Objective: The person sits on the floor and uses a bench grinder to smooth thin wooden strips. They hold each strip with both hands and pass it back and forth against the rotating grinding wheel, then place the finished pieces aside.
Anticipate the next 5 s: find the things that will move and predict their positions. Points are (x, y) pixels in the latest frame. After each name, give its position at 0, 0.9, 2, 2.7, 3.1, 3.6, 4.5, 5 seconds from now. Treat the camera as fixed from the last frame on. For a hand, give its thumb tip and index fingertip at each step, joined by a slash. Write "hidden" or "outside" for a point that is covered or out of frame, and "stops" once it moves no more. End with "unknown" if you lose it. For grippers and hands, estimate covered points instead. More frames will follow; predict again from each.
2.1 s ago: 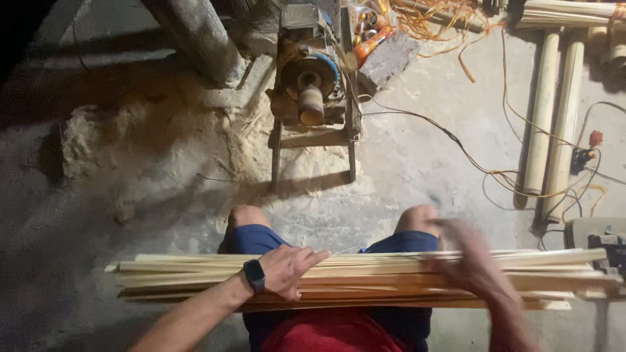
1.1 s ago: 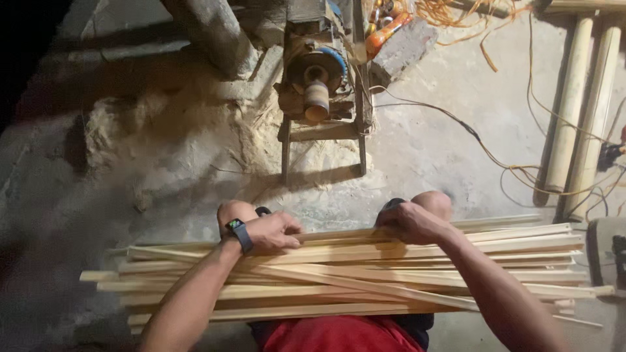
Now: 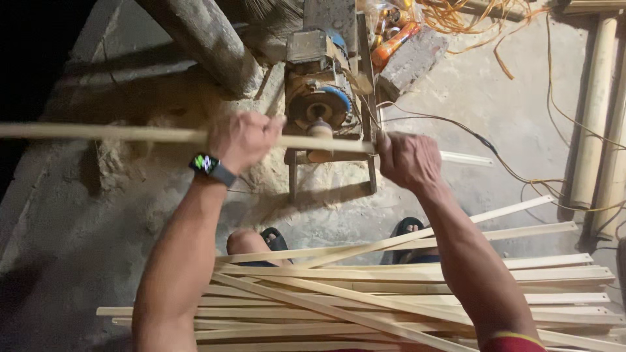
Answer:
thin pale wooden strip: (230, 137) (222, 123) (196, 127) (190, 133) (210, 149) (245, 168) (292, 184) (301, 172)
left hand: (282, 119)/(269, 136) (267, 105)/(261, 119) (278, 111)/(272, 124) (283, 111)/(275, 131) (284, 116)/(276, 137) (289, 128)/(280, 151) (297, 154)/(305, 172) (296, 155)/(306, 178)
right hand: (383, 137)/(389, 158) (372, 138)/(373, 159) (357, 157)/(350, 171) (334, 165)/(330, 174) (339, 160)/(333, 168) (335, 164)/(335, 167) (347, 165)/(339, 186) (361, 149)/(354, 172)

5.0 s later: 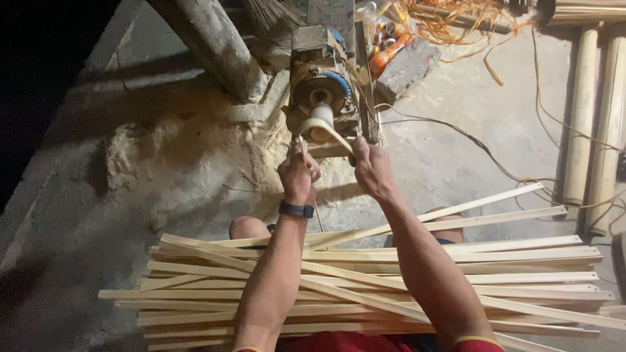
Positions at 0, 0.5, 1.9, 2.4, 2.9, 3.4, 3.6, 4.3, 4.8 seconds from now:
thin pale wooden strip: (302, 161) (262, 158) (274, 127) (288, 122) (270, 119) (272, 126) (272, 126) (270, 125) (270, 140)
left hand: (298, 145)/(307, 168) (259, 148)/(273, 168) (228, 112)/(198, 108) (281, 99)/(271, 115) (278, 101)/(268, 116) (285, 104)/(274, 121) (284, 106)/(273, 128) (293, 102)/(281, 116) (292, 117)/(281, 141)
right hand: (360, 136)/(354, 162) (450, 136)/(412, 145) (380, 141)/(397, 152) (366, 117)/(379, 139) (362, 125)/(372, 147) (365, 136)/(356, 142) (361, 142)/(353, 158) (328, 158)/(318, 165) (332, 156)/(318, 162)

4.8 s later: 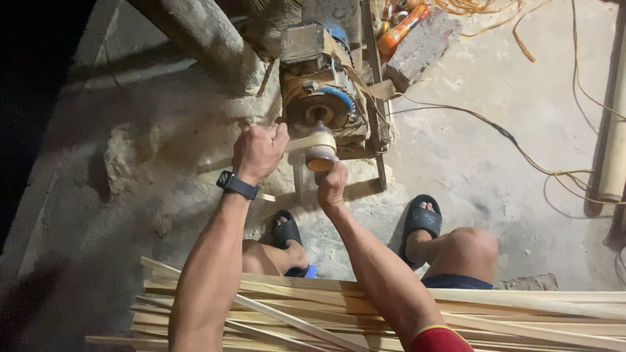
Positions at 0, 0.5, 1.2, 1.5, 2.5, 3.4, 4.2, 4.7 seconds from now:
thin pale wooden strip: (262, 153) (275, 167) (307, 196) (311, 190) (484, 97) stops
thin pale wooden strip: hidden hidden hidden hidden (386, 279) (265, 161) (226, 140) (209, 141)
left hand: (286, 125)/(275, 151) (291, 137)/(291, 161) (300, 171)/(311, 185) (309, 170)/(323, 183) (320, 288)/(320, 283) (289, 136)/(276, 154) (257, 118)/(250, 133) (265, 118)/(257, 133)
right hand: (333, 160)/(318, 166) (340, 157)/(323, 161) (352, 171)/(344, 197) (373, 168)/(359, 170) (414, 242)/(405, 229) (394, 148)/(397, 162) (354, 134)/(366, 155) (360, 141)/(359, 159)

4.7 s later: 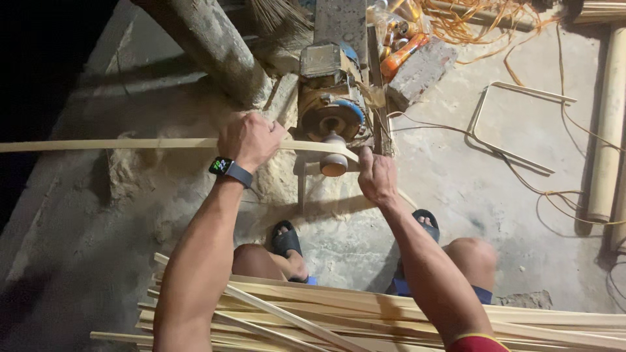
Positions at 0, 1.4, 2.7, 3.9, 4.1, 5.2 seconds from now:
thin pale wooden strip: (220, 143) (273, 191) (282, 134) (274, 137) stops
left hand: (276, 123)/(268, 137) (298, 161)/(299, 160) (239, 172)/(252, 177) (280, 119)/(268, 128) (279, 118)/(269, 127) (293, 120)/(285, 130)
right hand: (365, 149)/(362, 167) (351, 160)/(337, 177) (436, 141)/(429, 133) (375, 136)/(382, 156) (376, 138)/(382, 158) (343, 167)/(329, 175)

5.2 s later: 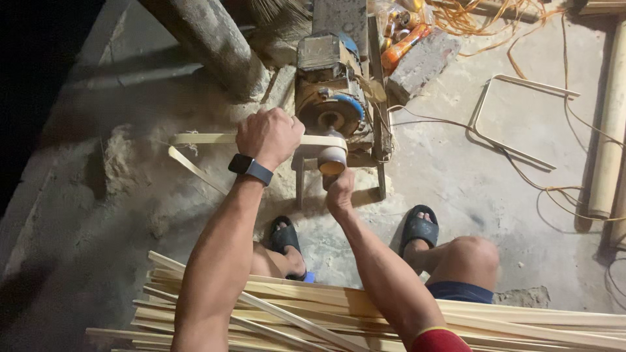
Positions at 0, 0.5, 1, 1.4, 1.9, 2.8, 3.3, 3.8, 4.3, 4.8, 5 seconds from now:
thin pale wooden strip: (274, 139) (272, 163) (290, 179) (310, 201) (328, 198) (494, 102) stops
thin pale wooden strip: hidden hidden hidden hidden hidden (340, 285) (335, 249) (265, 149) (246, 138) (233, 138) (227, 140)
left hand: (295, 119)/(287, 129) (298, 134)/(291, 154) (311, 154)/(309, 155) (314, 171)/(316, 178) (337, 175)/(339, 178) (327, 285)/(326, 278) (308, 244)/(311, 242) (293, 121)/(275, 142) (286, 119)/(274, 133) stops
right hand: (345, 166)/(331, 173) (345, 164)/(332, 174) (351, 162)/(336, 174) (358, 175)/(347, 194) (402, 173)/(383, 180) (410, 211)/(412, 201) (412, 252)/(416, 252) (401, 141)/(401, 152) (378, 136)/(389, 157) (377, 142)/(378, 162) (376, 146)/(372, 164)

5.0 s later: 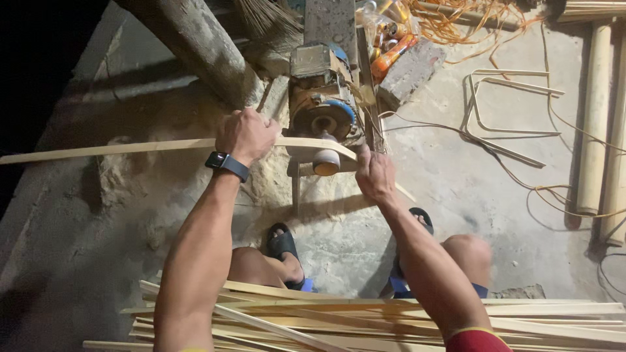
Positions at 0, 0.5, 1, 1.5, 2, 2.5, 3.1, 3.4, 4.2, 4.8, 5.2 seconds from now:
thin pale wooden strip: (217, 143) (201, 151) (259, 174) (290, 187) (311, 205) (216, 174) (287, 139) (269, 140) (264, 145) (273, 155) (284, 180)
left hand: (272, 121)/(264, 135) (287, 125)/(279, 136) (291, 142)/(287, 159) (307, 160)/(305, 160) (301, 173)/(313, 182) (190, 171)/(206, 172) (280, 115)/(263, 136) (266, 122)/(259, 136) (278, 123)/(268, 135) (292, 133)/(286, 151) (298, 156)/(298, 156)
right hand: (364, 146)/(360, 164) (345, 163)/(332, 174) (343, 163)/(328, 172) (346, 163)/(332, 177) (352, 167)/(341, 191) (383, 181)/(393, 156) (374, 134)/(382, 147) (364, 137)/(369, 155) (358, 156)/(353, 177) (333, 171)/(320, 170) (333, 171)/(319, 177)

